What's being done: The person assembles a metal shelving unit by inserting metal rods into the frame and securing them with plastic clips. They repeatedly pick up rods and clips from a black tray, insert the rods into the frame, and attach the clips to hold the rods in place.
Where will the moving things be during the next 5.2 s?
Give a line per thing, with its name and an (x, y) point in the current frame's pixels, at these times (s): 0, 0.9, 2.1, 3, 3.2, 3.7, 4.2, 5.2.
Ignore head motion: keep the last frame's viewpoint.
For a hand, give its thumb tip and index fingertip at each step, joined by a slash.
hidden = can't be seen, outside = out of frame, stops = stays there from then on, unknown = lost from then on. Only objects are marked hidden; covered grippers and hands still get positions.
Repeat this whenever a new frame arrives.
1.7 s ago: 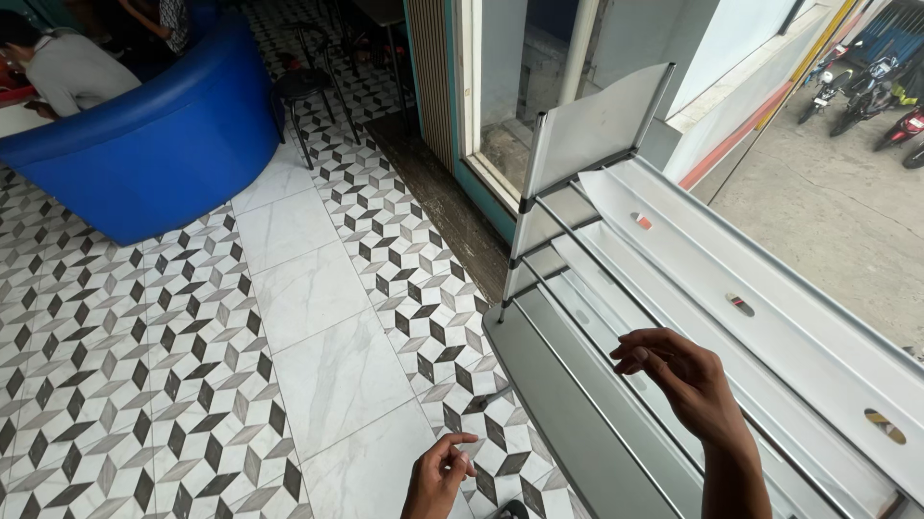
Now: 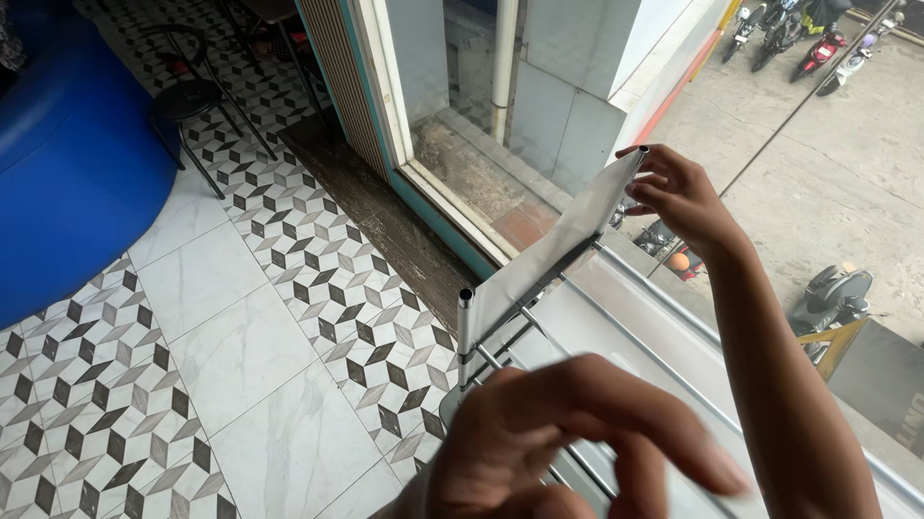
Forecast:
translucent plastic side panel: (556, 245) (540, 226) (565, 186) (551, 147) (574, 90) (708, 125) outside outside
left hand: (547, 446)/(589, 421) (472, 311)/(461, 300) (486, 303)/(468, 285) (459, 275)/(441, 257) (446, 284)/(421, 239) (427, 260)/(443, 261) (437, 247)/(452, 247) outside
right hand: (630, 182)/(623, 152) (605, 193)/(600, 180) (639, 153)/(633, 136) (687, 93)/(683, 74) (717, 110)/(718, 97) (746, 180)/(757, 198) (818, 412)/(817, 400) outside

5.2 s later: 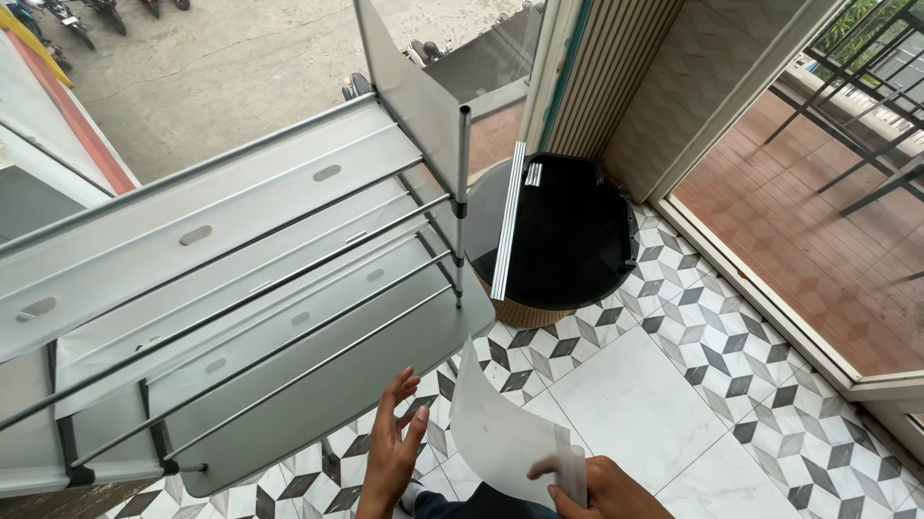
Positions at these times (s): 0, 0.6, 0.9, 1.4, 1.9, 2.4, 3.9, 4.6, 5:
translucent plastic side panel: (508, 440) (701, 395) (686, 297) (598, 256) (597, 218) (565, 237) (552, 220) stops
left hand: (424, 409)/(409, 372) (600, 378)/(597, 374) (598, 308)/(593, 308) (568, 260)/(564, 261) (548, 217)/(544, 206) (533, 265)/(527, 260) (575, 274)/(574, 267) (577, 328)/(578, 318) (561, 376)/(558, 365)
right hand: (556, 488)/(539, 478) (775, 410)/(773, 400) (749, 311)/(744, 299) (624, 257)/(619, 257) (637, 218)/(629, 221) (602, 241)/(599, 240) (630, 234)/(617, 229) (559, 246)/(541, 247) (547, 228)/(535, 233)

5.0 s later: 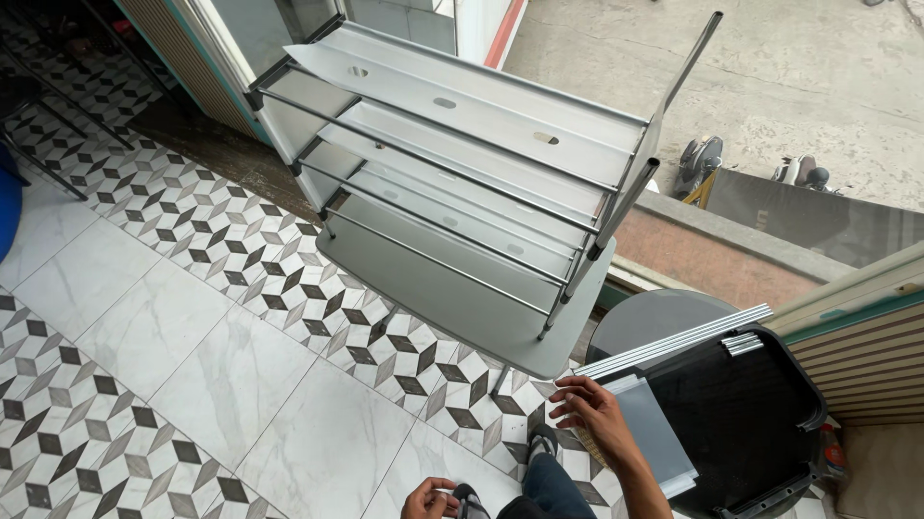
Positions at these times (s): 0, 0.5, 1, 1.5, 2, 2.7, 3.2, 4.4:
translucent plastic side panel: (653, 137) (653, 137) (675, 157) (686, 156) (707, 135) (755, 60) outside (771, 473)
left hand: (447, 485)/(459, 479) (576, 312)/(575, 303) (643, 248)/(630, 233) (652, 252)/(641, 239) (676, 236)/(663, 218) (732, 175)/(709, 157) (761, 86)/(728, 50) (705, 400)/(726, 394)
right hand: (569, 393)/(559, 383) (691, 212)/(682, 206) (702, 112)/(692, 97) (718, 102)/(704, 88) (741, 78)/(727, 61) (787, 1)/outside outside outside

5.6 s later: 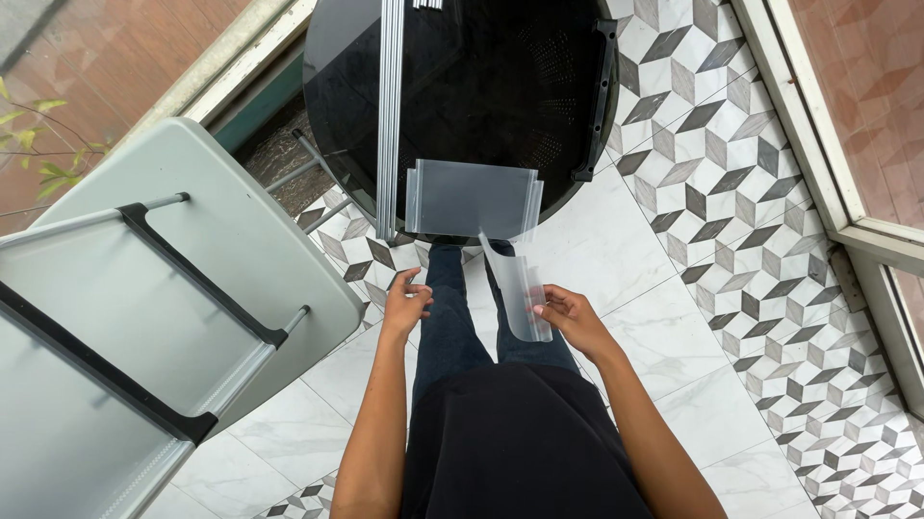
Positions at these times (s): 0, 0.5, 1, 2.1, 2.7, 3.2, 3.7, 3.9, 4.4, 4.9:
translucent plastic side panel: (517, 293) (494, 263) (487, 194) (465, 222) stops
short metal tube: (152, 483) (152, 483) (152, 483) (152, 483) (152, 483) (152, 483) hidden hidden hidden outside
left hand: (429, 293)/(419, 268) (431, 263)/(436, 257) (431, 221)/(424, 211) (426, 228)/(423, 219) (426, 314)/(428, 301) outside/(149, 496) outside outside outside outside
right hand: (535, 307)/(527, 295) (550, 279)/(545, 264) (536, 208)/(543, 196) (554, 218)/(555, 207) (555, 273)/(548, 262) (443, 314)/(434, 298) unknown

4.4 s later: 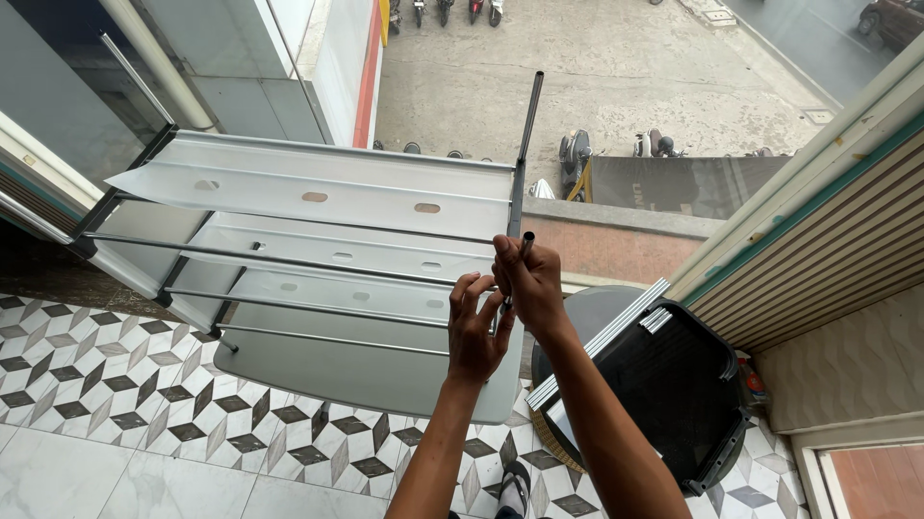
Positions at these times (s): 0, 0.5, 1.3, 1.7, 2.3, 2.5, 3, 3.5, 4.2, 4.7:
short metal tube: (518, 270) (522, 266) (517, 249) (510, 262) (507, 255) (509, 255) (572, 279) (529, 392) (708, 515) (736, 468)
left hand: (514, 308)/(507, 292) (517, 305)/(509, 290) (507, 312)/(508, 289) (472, 315)/(490, 288) (492, 329)/(500, 309) (496, 330)/(504, 308) (499, 327)/(515, 304) (477, 362)/(496, 348) outside (665, 515)/outside
right hand: (502, 244)/(511, 279) (502, 255)/(505, 294) (520, 248)/(514, 292) (520, 260)/(510, 304) (506, 268)/(499, 308) (518, 265)/(501, 305) (654, 323)/(664, 373) (546, 414)/(545, 386) (680, 512)/(677, 476) (699, 487)/(692, 461)

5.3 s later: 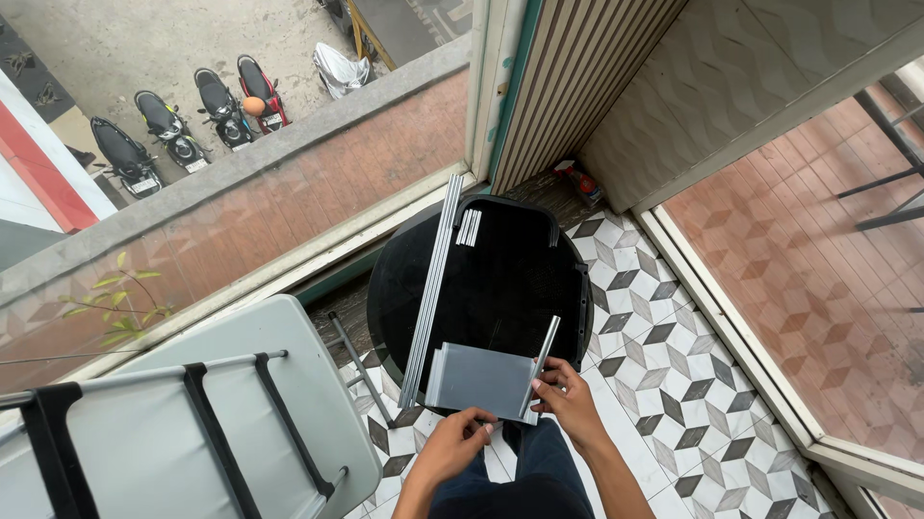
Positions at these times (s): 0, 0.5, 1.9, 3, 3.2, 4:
short metal tube: (541, 360) (511, 228) (479, 197) (493, 205) stops
left hand: (490, 427)/(492, 422) (493, 308)/(488, 292) (486, 287)/(480, 262) (484, 358)/(489, 343) (471, 384)/(479, 367) outside
right hand: (534, 378)/(535, 360) (508, 249)/(515, 240) (483, 218)/(489, 201) (544, 355)/(539, 338) (536, 379)/(529, 364) (492, 439)/(485, 425)

